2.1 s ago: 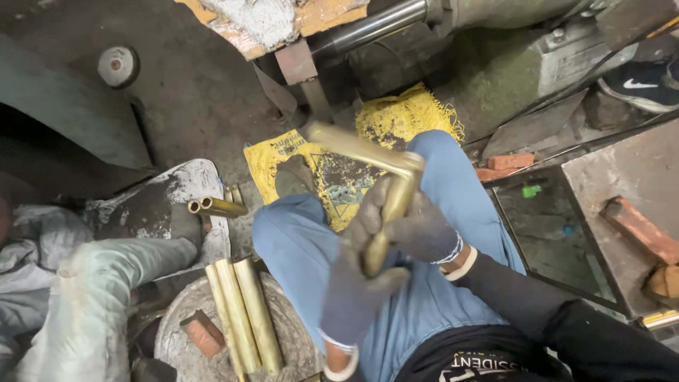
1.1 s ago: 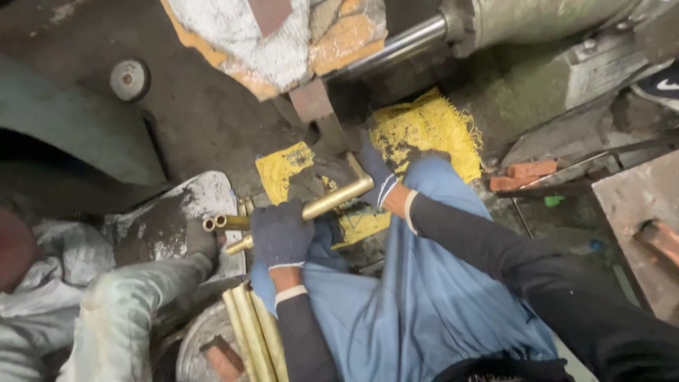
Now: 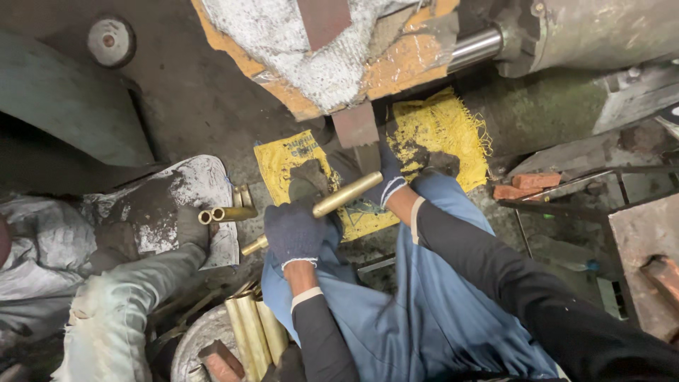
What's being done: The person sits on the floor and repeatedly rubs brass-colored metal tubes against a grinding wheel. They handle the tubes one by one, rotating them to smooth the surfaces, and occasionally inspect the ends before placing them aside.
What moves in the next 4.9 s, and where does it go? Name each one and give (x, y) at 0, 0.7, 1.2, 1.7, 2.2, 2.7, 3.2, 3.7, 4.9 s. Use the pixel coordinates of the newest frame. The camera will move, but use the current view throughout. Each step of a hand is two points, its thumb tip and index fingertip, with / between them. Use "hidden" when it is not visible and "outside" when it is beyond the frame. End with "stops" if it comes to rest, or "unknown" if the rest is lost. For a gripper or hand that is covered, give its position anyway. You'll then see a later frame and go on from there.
L-shaped brass tube: (342, 196) (331, 255) outside outside (376, 293) (341, 204) (355, 277) outside (338, 197)
left hand: (214, 213)/(207, 219) (292, 261)/(292, 259) outside/(317, 378) outside (341, 322)/(339, 313) (316, 227)/(312, 222) (314, 288)/(316, 277) outside (215, 216)/(209, 214)
right hand: (378, 133)/(352, 137) (363, 196)/(350, 194) (485, 368)/(438, 329) outside/(458, 368) (411, 205)/(381, 218) (379, 132)/(346, 140) (419, 184)/(368, 199) outside/(404, 361) (369, 139)/(352, 136)

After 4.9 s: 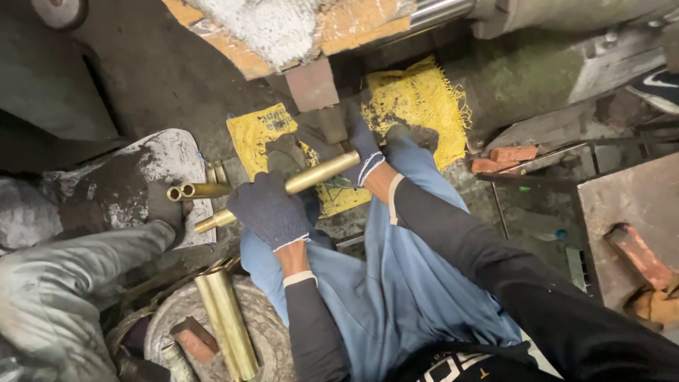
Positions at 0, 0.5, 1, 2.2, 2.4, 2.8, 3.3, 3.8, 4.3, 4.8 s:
L-shaped brass tube: (316, 174) (319, 174) (325, 278) (373, 269) (368, 226) (356, 185) (331, 157) (354, 169) (379, 261) (385, 269)
long reddish polishing compound bar: (640, 257) (640, 257) (640, 257) (640, 257) (635, 240) (623, 203) (366, 183) (471, 157) (663, 258) (663, 258)
left hand: (189, 195)/(183, 193) (255, 191)/(254, 189) (285, 260)/(286, 262) (368, 278)/(357, 257) (362, 243)/(353, 227) (355, 202)/(347, 188) (335, 166)/(332, 161) (355, 187)/(345, 175) (373, 276)/(366, 256) (367, 258)/(362, 236)
right hand: (345, 111)/(329, 108) (350, 121)/(328, 122) (392, 204)/(369, 205) (576, 255)/(588, 244) (623, 253)/(651, 241) (641, 200)/(665, 198) (356, 190)/(350, 182) (451, 190)/(467, 166) (619, 248)/(631, 241) (407, 319)/(409, 284)

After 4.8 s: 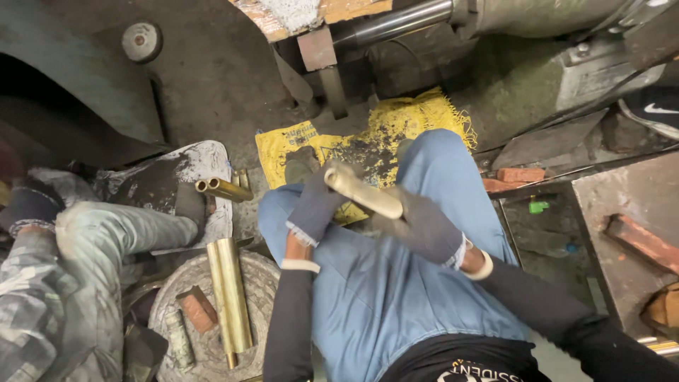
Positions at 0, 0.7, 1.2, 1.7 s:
L-shaped brass tube: (361, 194) (347, 128) (345, 125) (341, 128)
left hand: (349, 194)/(346, 177) (346, 136)/(345, 127) (342, 136)/(342, 130) (338, 133)/(334, 126)
right hand: (374, 220)/(378, 199) (346, 132)/(353, 127) (346, 124)/(349, 123) (349, 120)/(349, 124)

